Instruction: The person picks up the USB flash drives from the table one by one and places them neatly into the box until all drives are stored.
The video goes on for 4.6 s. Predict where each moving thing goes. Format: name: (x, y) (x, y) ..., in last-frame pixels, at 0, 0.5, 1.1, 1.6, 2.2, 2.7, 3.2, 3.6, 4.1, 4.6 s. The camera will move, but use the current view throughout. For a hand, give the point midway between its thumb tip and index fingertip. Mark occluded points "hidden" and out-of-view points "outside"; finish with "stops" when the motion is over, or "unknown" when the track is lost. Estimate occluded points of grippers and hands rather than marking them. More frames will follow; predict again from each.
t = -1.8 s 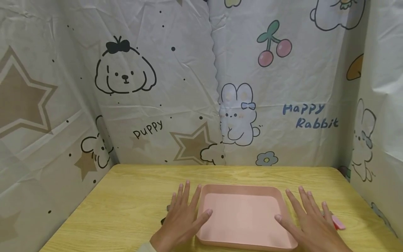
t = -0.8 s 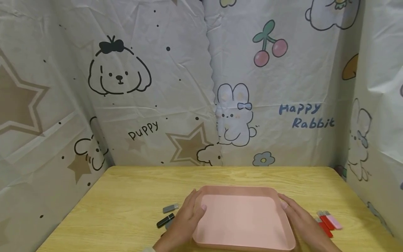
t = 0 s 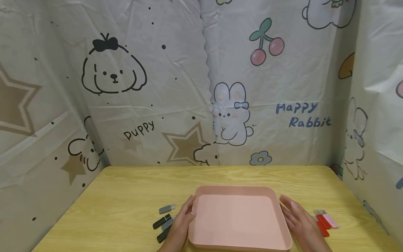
left hand: (192, 198) (191, 201) (193, 203) (194, 202) (178, 196) (162, 195) (167, 201) stops
right hand: (279, 194) (276, 198) (274, 200) stops

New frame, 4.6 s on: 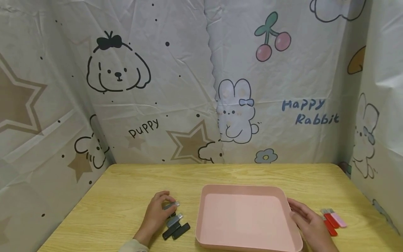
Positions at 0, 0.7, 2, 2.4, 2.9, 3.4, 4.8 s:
gray USB flash drive: (172, 206) (171, 206) (170, 202) (168, 198) (166, 194) (171, 195) (198, 204)
left hand: (173, 201) (172, 201) (171, 198) (169, 193) (167, 190) (172, 191) (195, 203)

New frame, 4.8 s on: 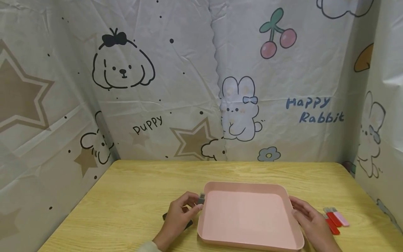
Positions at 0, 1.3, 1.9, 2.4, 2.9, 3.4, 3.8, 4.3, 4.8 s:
gray USB flash drive: (201, 200) (212, 213) (215, 212) (215, 223) (217, 229) stops
left hand: (198, 199) (208, 211) (211, 210) (210, 219) (213, 225) stops

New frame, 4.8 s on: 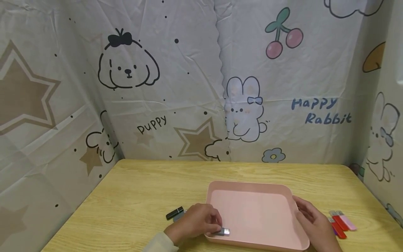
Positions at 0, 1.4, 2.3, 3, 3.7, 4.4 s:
gray USB flash drive: (179, 217) (179, 217) (179, 217) (183, 215) (185, 212) (186, 208)
left hand: (217, 223) (193, 197) (181, 207) (181, 209) (183, 209) (185, 205)

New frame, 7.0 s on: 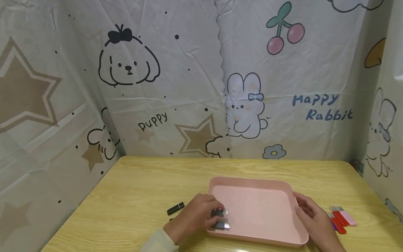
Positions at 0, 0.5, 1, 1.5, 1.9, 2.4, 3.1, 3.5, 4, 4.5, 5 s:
left hand: (218, 211) (218, 212) (218, 213) (218, 213) (218, 213) (218, 214) (217, 214) (216, 215) (216, 213) (211, 206) (201, 200)

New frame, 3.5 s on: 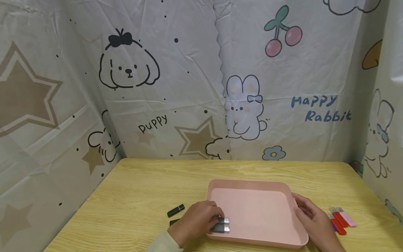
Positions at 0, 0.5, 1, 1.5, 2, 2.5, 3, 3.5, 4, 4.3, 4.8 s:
black capped USB flash drive: (176, 210) (176, 210) (176, 210) (176, 210) (176, 210) (176, 210) (176, 210) (179, 208) (180, 208) (180, 208) (182, 205)
left hand: (216, 216) (216, 215) (211, 208) (201, 202) (189, 199) (179, 200) (176, 204) (176, 205) (175, 205) (176, 205) (180, 203)

